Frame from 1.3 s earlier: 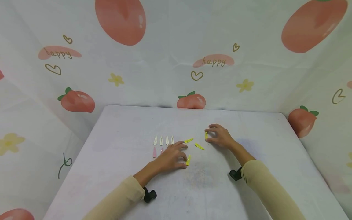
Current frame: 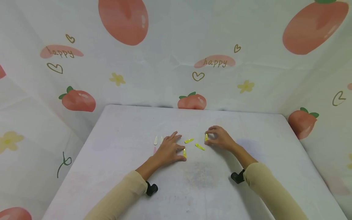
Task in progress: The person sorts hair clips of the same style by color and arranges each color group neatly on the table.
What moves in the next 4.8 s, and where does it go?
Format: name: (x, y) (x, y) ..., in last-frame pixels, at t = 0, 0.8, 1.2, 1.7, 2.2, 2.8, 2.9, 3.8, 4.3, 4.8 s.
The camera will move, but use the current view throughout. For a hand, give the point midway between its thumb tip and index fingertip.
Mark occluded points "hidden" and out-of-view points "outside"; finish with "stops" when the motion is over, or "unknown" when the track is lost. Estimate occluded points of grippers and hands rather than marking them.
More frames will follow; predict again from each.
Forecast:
yellow hair clip: (206, 139) (189, 155) stops
yellow hair clip: (200, 147) hidden hidden (199, 147) (199, 147) (196, 153) (194, 153) stops
right hand: (204, 139) (186, 155) (187, 154) (200, 155) (199, 149) (193, 154) (192, 155) (189, 145) stops

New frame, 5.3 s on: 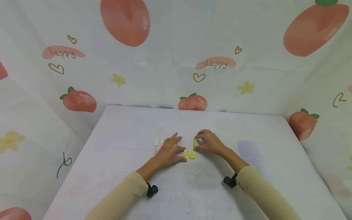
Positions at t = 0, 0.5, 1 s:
yellow hair clip: (195, 143) (200, 154) (200, 153)
right hand: (193, 146) (197, 155) (192, 156)

